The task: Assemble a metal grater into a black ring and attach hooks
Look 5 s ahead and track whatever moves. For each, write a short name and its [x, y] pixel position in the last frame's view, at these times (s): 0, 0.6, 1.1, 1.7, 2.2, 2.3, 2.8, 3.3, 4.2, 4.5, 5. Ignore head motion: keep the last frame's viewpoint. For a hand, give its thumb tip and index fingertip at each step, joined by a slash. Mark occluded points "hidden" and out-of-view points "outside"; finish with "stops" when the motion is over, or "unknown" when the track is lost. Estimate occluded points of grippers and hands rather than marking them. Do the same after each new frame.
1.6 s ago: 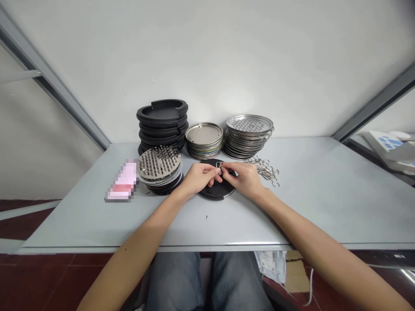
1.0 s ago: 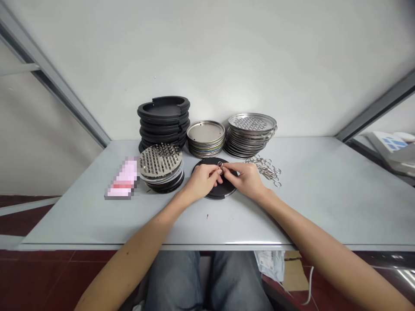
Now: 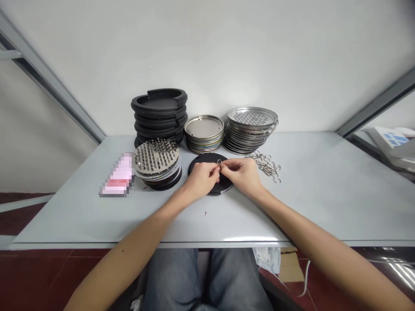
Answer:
left hand: [218, 170]/[218, 180] [219, 167]/[216, 177] [216, 167]/[217, 176] [216, 166]/[217, 178] [216, 165]/[214, 177] [216, 165]/[214, 177] [214, 166]/[211, 173] [215, 165]/[211, 174] [217, 167]/[217, 177] stops

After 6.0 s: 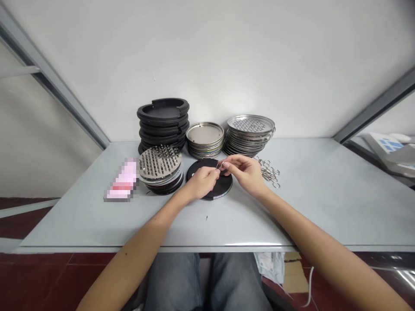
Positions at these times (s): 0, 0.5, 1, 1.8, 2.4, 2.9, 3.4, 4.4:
right hand: [224, 165]/[223, 164] [224, 164]/[223, 163] [222, 165]/[219, 165] [224, 171]/[217, 169] [225, 171]/[222, 173] [226, 172]/[221, 172] [228, 171]/[222, 172] [231, 167]/[222, 165]

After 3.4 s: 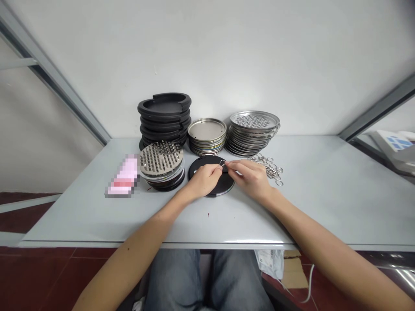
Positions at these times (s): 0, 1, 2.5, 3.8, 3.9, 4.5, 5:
left hand: [221, 168]/[217, 178] [227, 168]/[220, 178] [225, 162]/[225, 173] [226, 168]/[219, 180] [227, 167]/[219, 181] [226, 170]/[224, 182] [219, 170]/[217, 171]
right hand: [231, 168]/[224, 169] [234, 164]/[225, 162] [230, 159]/[228, 157] [230, 160]/[227, 157] [230, 160]/[226, 158] [229, 164]/[227, 162] [227, 163]/[225, 162]

